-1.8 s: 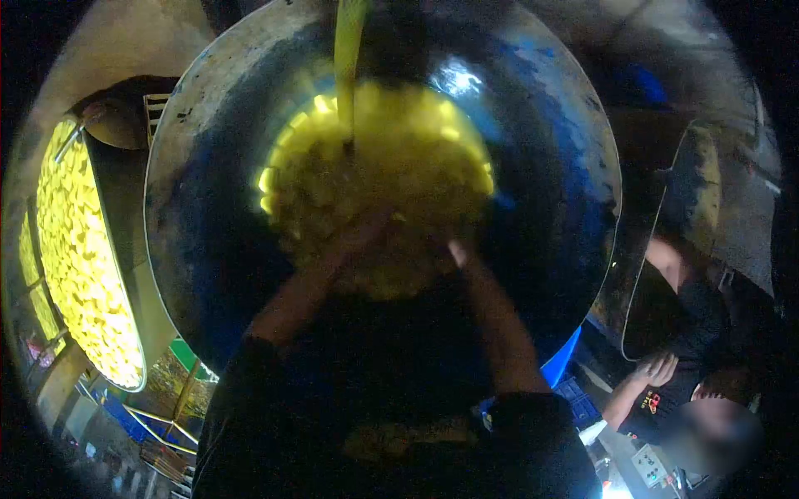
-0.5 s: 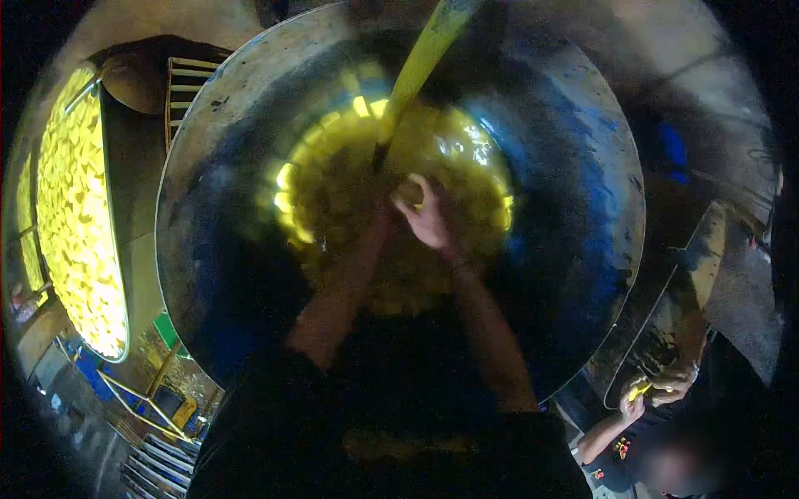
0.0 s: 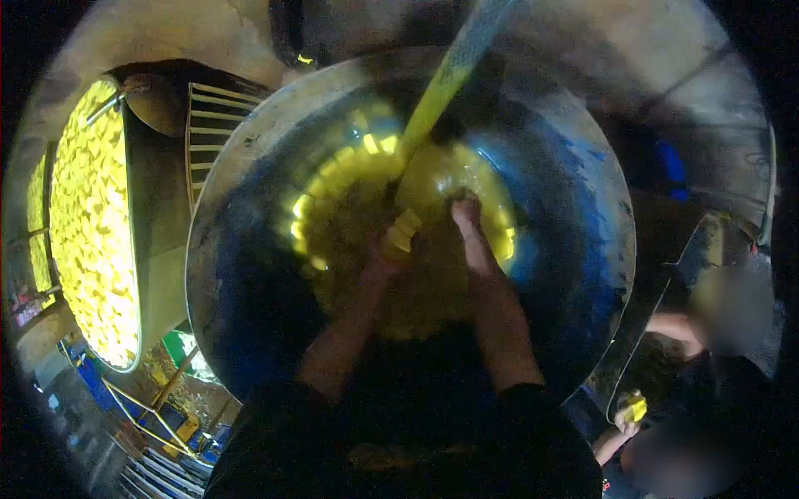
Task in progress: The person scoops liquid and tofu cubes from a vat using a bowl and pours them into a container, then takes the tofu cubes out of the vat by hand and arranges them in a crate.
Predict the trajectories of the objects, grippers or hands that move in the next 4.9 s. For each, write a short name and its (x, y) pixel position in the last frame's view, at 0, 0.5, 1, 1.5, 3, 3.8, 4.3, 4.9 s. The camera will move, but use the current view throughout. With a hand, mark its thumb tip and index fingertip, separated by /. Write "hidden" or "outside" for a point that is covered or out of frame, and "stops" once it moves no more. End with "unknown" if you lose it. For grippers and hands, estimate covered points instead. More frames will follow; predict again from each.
handful of yellow tofu cubes: (401, 233) (437, 241) (567, 462) (452, 391) hidden hidden hidden hidden
handful of yellow tofu cubes: hidden hidden hidden hidden hidden (377, 229) (391, 223) (449, 262)
left hand: (371, 220)/(394, 225) (406, 208)/(436, 207) (596, 431)/(599, 397) (548, 418)/(585, 409) (375, 292)/(380, 274) (376, 230)/(379, 217) (371, 218)/(390, 213) (434, 224)/(459, 226)
right hand: (451, 193)/(458, 183) (439, 285)/(446, 250) (555, 484)/(571, 444) (479, 373)/(477, 372) (425, 290)/(427, 279) (429, 230)/(434, 219) (374, 238)/(389, 212) (437, 300)/(453, 271)

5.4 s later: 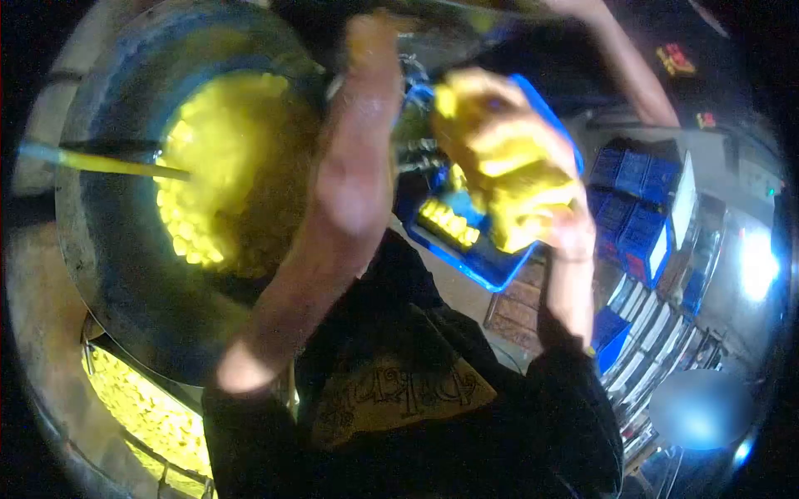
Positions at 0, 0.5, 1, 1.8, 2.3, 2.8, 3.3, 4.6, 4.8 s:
handful of yellow tofu cubes: (502, 168) (468, 219) (472, 224) hidden hidden hidden hidden hidden hidden
handful of yellow tofu cubes: hidden hidden hidden hidden hidden hidden (210, 181) (159, 188) (153, 156)
left hand: (308, 71)/(357, 23) (378, 159)/(324, 107) (212, 167)/(191, 151) (271, 217)/(270, 210) (240, 172)/(244, 167) (239, 178)/(241, 170) (204, 181)/(202, 180) (156, 173)/(159, 149) (135, 151)/(143, 119)
right hand: (510, 213)/(470, 128) (458, 203)/(468, 205) (468, 214)/(465, 204) (287, 186)/(287, 177) (241, 140)/(245, 130) (236, 134)/(238, 132) (210, 182)/(198, 164) (163, 216)/(132, 187) (157, 191)/(119, 147)

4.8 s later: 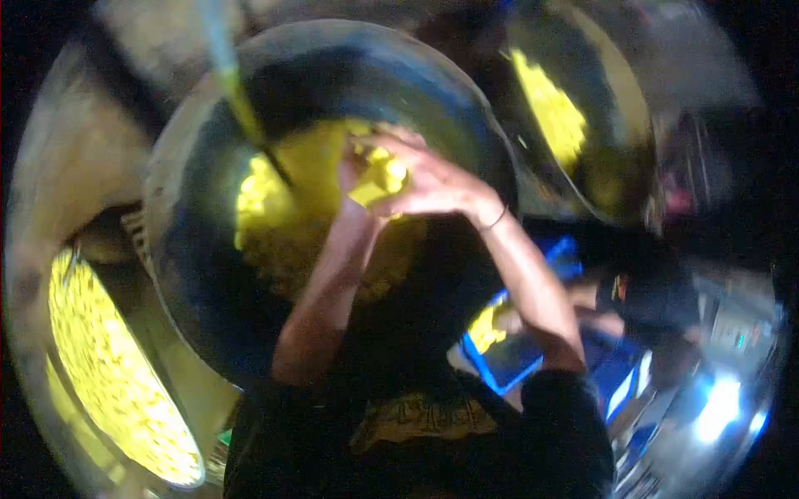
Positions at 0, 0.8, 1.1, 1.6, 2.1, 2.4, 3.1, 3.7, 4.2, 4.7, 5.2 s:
handful of yellow tofu cubes: (377, 178) (520, 325) (487, 298) (485, 302) hidden hidden hidden hidden hidden hidden hidden
handful of yellow tofu cubes: hidden hidden hidden hidden hidden hidden hidden (310, 239) (301, 214) (298, 221) (269, 221)
left hand: (338, 150)/(368, 133) (473, 327)/(475, 311) (463, 314)/(465, 304) (473, 321)/(475, 310) (420, 267)/(421, 248) (350, 278)/(348, 270) (314, 241)/(309, 229) (314, 244)/(302, 230) (287, 212)/(293, 203) (281, 226)/(284, 217) (267, 221)/(267, 208)
right hand: (381, 214)/(364, 146) (530, 324)/(526, 316) (502, 297)/(496, 294) (473, 300)/(475, 300) (524, 289)/(530, 276) (346, 237)/(343, 224) (326, 211)/(325, 199) (332, 197)/(334, 193) (305, 215)/(303, 197) (318, 220)/(315, 202) (321, 214)/(322, 205)

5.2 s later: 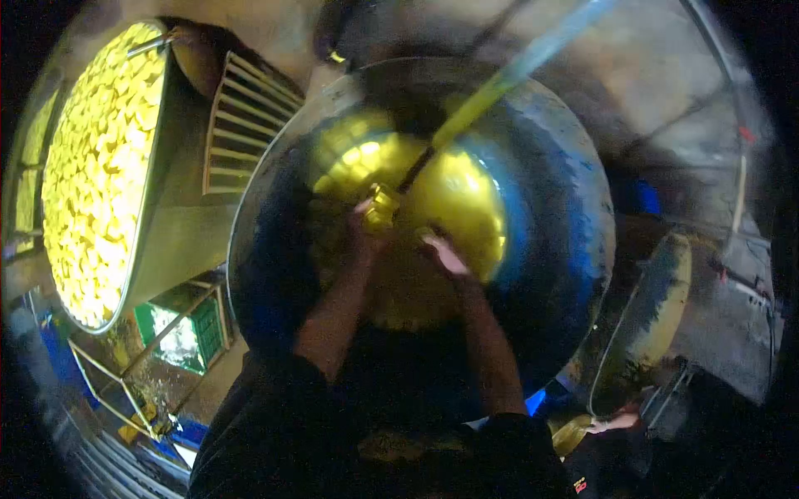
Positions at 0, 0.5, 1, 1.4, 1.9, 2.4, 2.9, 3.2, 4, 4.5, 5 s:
handful of yellow tofu cubes: (381, 207) (495, 264) (531, 466) (421, 415) hidden hidden hidden hidden hidden hidden hidden
handful of yellow tofu cubes: hidden hidden hidden hidden hidden hidden hidden hidden (416, 219) (401, 233) (383, 233)
left hand: (381, 207)/(388, 194) (485, 224)/(510, 229) (576, 428)/(583, 390) (531, 399)/(561, 379) (512, 314)/(515, 293) (389, 318)/(392, 304) (412, 278)/(415, 263) (442, 256)/(443, 245) (402, 217)/(400, 208) (407, 228)/(405, 221) (366, 227)/(382, 226)
right hand: (419, 238)/(421, 228) (481, 298)/(518, 253) (532, 479)/(538, 451) (427, 402)/(430, 401) (453, 419)/(451, 411) (469, 293)/(468, 273) (436, 283)/(441, 271) (456, 208)/(460, 199) (432, 216)/(432, 205) (422, 208)/(430, 196) (441, 175)/(438, 167)

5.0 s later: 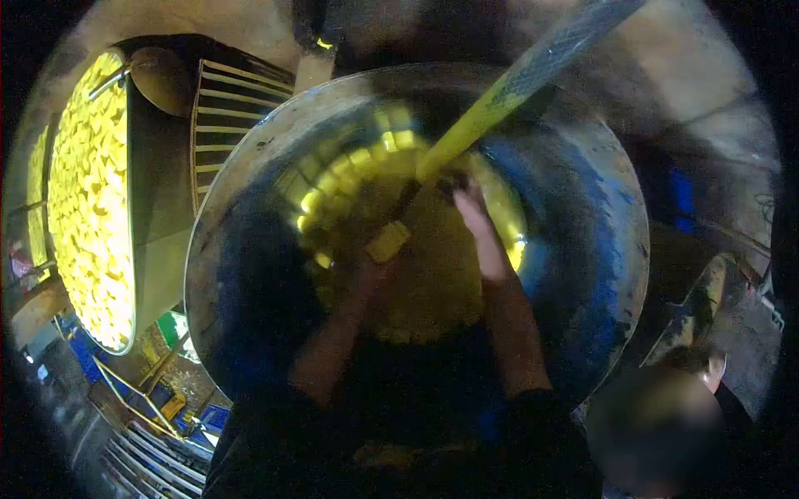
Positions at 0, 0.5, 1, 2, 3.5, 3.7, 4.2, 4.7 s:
handful of yellow tofu cubes: (387, 241) (467, 273) (526, 495) hidden hidden hidden hidden hidden
handful of yellow tofu cubes: hidden hidden hidden hidden (439, 224) (430, 225) (434, 233) (405, 251)
left hand: (367, 236)/(386, 233) (456, 233)/(482, 240) (565, 468)/(593, 432) (420, 319)/(429, 307) (444, 224)/(443, 212) (434, 220)/(435, 211) (424, 218)/(430, 211) (395, 240)/(405, 236)
right hand: (445, 181)/(442, 170) (454, 299)/(483, 253) (531, 498)/(535, 472) (542, 455)/(556, 448) (475, 168)/(483, 163) (482, 206)/(476, 203) (420, 238)/(435, 208) (430, 199)/(444, 188)

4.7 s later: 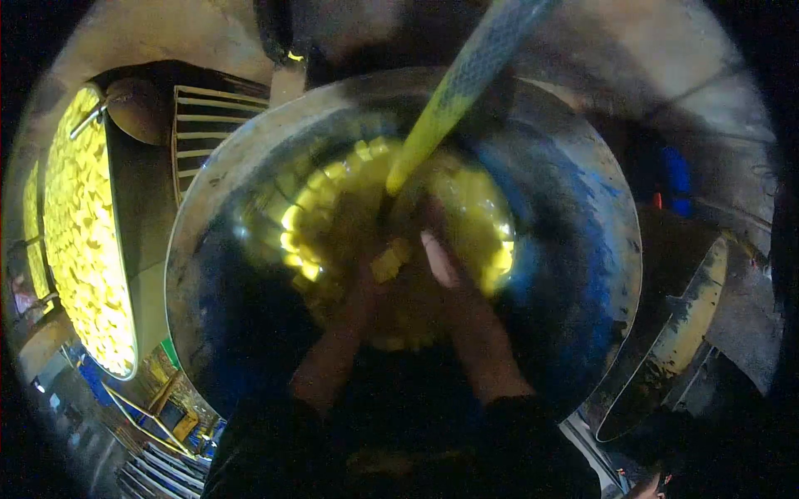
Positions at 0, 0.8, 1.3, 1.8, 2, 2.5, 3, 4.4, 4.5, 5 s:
handful of yellow tofu cubes: (390, 261) (401, 258) (539, 419) (484, 438) (452, 393) hidden hidden hidden hidden hidden
left hand: (378, 250)/(390, 245) (377, 235)/(405, 231) (554, 362)/(577, 390) (539, 457)/(571, 442) (530, 446)/(566, 438) (538, 409)/(562, 377) (386, 287)/(396, 275) (391, 238)/(393, 231) (393, 235)/(394, 228) (400, 236)/(393, 233)
right hand: (413, 205)/(426, 192) (440, 261)/(431, 242) (510, 447)/(559, 407) (495, 443)/(490, 429) (462, 385)/(460, 381) (460, 396)/(466, 394) (490, 337)/(495, 316) (436, 232)/(438, 214) (430, 240)/(429, 220) (402, 251)/(415, 230)

